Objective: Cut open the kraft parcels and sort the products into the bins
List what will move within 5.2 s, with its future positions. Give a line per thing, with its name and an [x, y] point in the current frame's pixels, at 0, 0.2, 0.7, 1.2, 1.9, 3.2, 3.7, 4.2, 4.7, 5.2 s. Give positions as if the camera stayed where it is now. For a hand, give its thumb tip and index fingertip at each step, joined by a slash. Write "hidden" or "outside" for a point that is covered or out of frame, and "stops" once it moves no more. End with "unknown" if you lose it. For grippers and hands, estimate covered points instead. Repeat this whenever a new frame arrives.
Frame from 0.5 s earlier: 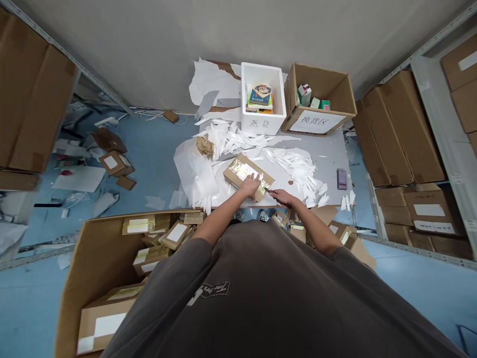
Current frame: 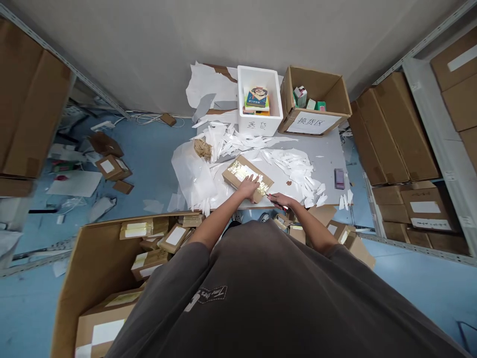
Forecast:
red and black utility knife: [276, 201] [280, 203] [272, 198] [269, 195] hidden [275, 192] [274, 195] [265, 194] [261, 171] hidden
left hand: [251, 204]/[259, 186] [257, 196]/[261, 180] [258, 188]/[260, 173] [257, 185]/[260, 176] [257, 186]/[259, 177] [253, 188]/[238, 182] [249, 192]/[244, 190] [238, 181]/[234, 178] [250, 186]/[244, 163] [254, 186]/[245, 166]

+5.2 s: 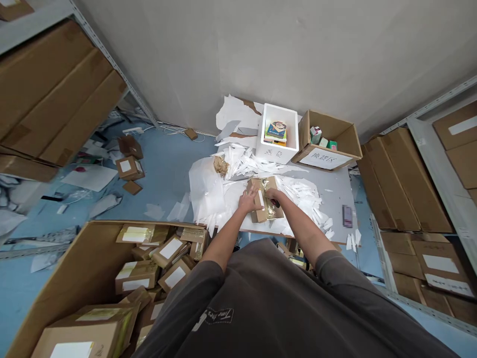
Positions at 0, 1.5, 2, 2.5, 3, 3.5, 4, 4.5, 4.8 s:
red and black utility knife: hidden [284, 195] [285, 212] [285, 213] [285, 215] [291, 217] [289, 228] [291, 232] [285, 223]
left hand: [264, 208]/[258, 188] [265, 220]/[270, 204] [265, 225]/[270, 209] [265, 225]/[270, 209] [264, 225]/[270, 211] [263, 224]/[269, 214] [263, 225]/[269, 211] [267, 212]/[273, 194] [268, 210]/[271, 196]

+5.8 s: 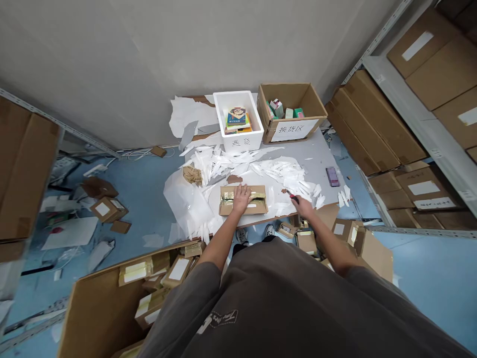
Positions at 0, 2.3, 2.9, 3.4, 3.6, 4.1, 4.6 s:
small taped kraft parcel: [243, 200] [249, 201] stops
red and black utility knife: [293, 197] [268, 184] [274, 198] [282, 204] [279, 203] [292, 203] [280, 203]
left hand: [252, 198]/[251, 190] [259, 218]/[260, 202] [265, 217]/[261, 197] [266, 217]/[262, 198] [266, 216]/[264, 199] [265, 206]/[259, 189] [260, 199]/[257, 190]
right hand: [292, 200]/[293, 199] [266, 188]/[268, 189] [275, 206]/[276, 204] [279, 209]/[280, 207] [277, 211]/[278, 208] [288, 201]/[290, 205] [281, 204]/[278, 201]

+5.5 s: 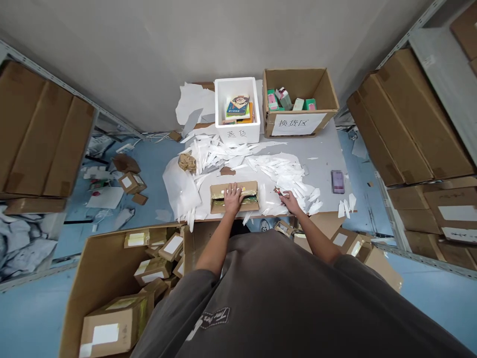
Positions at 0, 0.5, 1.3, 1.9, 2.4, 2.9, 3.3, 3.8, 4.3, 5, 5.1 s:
small taped kraft parcel: [235, 197] [236, 197] [214, 190] [214, 191] [219, 191] [220, 191] [216, 191] [219, 192] [215, 193] [204, 192] [201, 195]
green product carton: hidden hidden [215, 192] [215, 192] [215, 192] [215, 192] [215, 192] [215, 192] [217, 186] [210, 182] [217, 182]
left hand: [244, 195]/[243, 186] [244, 196]/[243, 187] [191, 202]/[193, 200] [213, 209]/[212, 204] [215, 205]/[213, 197] [218, 200]/[217, 198] [209, 207]/[212, 206] [213, 219]/[214, 215] [210, 220]/[213, 217] [201, 218]/[203, 209] [200, 215]/[202, 200]
right hand: [280, 194]/[281, 194] [275, 191]/[275, 190] [225, 178]/[229, 170] [219, 200]/[223, 200] [231, 204]/[235, 199] [230, 203]/[235, 199] [231, 202]/[237, 199] [226, 202]/[223, 192] [213, 199]/[221, 183] [212, 190]/[220, 168] [220, 189]/[229, 168]

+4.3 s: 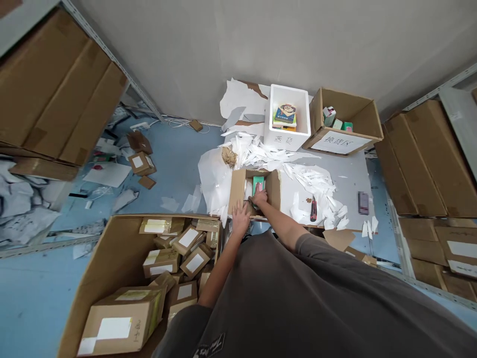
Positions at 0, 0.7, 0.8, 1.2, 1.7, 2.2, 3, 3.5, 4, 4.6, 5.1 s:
small taped kraft parcel: [254, 192] [244, 189] [243, 192] [248, 189] stops
green product carton: [259, 186] [268, 181] [276, 182] [307, 199] [299, 198] [295, 204] [295, 203] [296, 202] [305, 194] [289, 190] [289, 199]
left hand: [250, 218]/[252, 216] [242, 215]/[244, 206] [245, 212]/[248, 196] [299, 196]/[305, 188] [298, 208]/[292, 194] [293, 212]/[288, 194] [293, 203]/[295, 199] [290, 203]/[283, 193] [301, 202]/[295, 193] [293, 196]/[281, 187] [294, 206]/[286, 189]
right hand: [250, 197]/[259, 184] [266, 189]/[275, 169] [276, 190]/[285, 171] [310, 195]/[310, 182] [295, 206]/[295, 191] [290, 209]/[291, 197] [290, 208]/[290, 198] [291, 206]/[293, 195] [308, 195]/[299, 191] [296, 207]/[295, 202] [287, 205]/[285, 195]

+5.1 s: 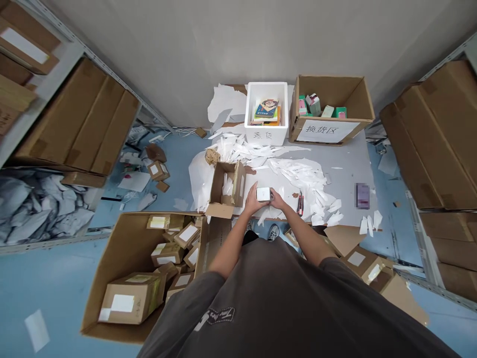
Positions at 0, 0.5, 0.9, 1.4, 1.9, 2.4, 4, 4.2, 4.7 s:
green product carton: [263, 195] [270, 198] [264, 194] [266, 193] [264, 189] [264, 195] [272, 212] stops
pink tumbler with steel lid: hidden hidden hidden hidden hidden [263, 194] [275, 172] [282, 169] [287, 168]
left hand: [269, 202]/[261, 185] [275, 203]/[265, 188] [264, 190]/[261, 181] [262, 192]/[266, 184] [262, 192]/[261, 184] [268, 204]/[261, 188] [283, 184]/[272, 161] [287, 184]/[277, 156] [295, 180]/[277, 144]

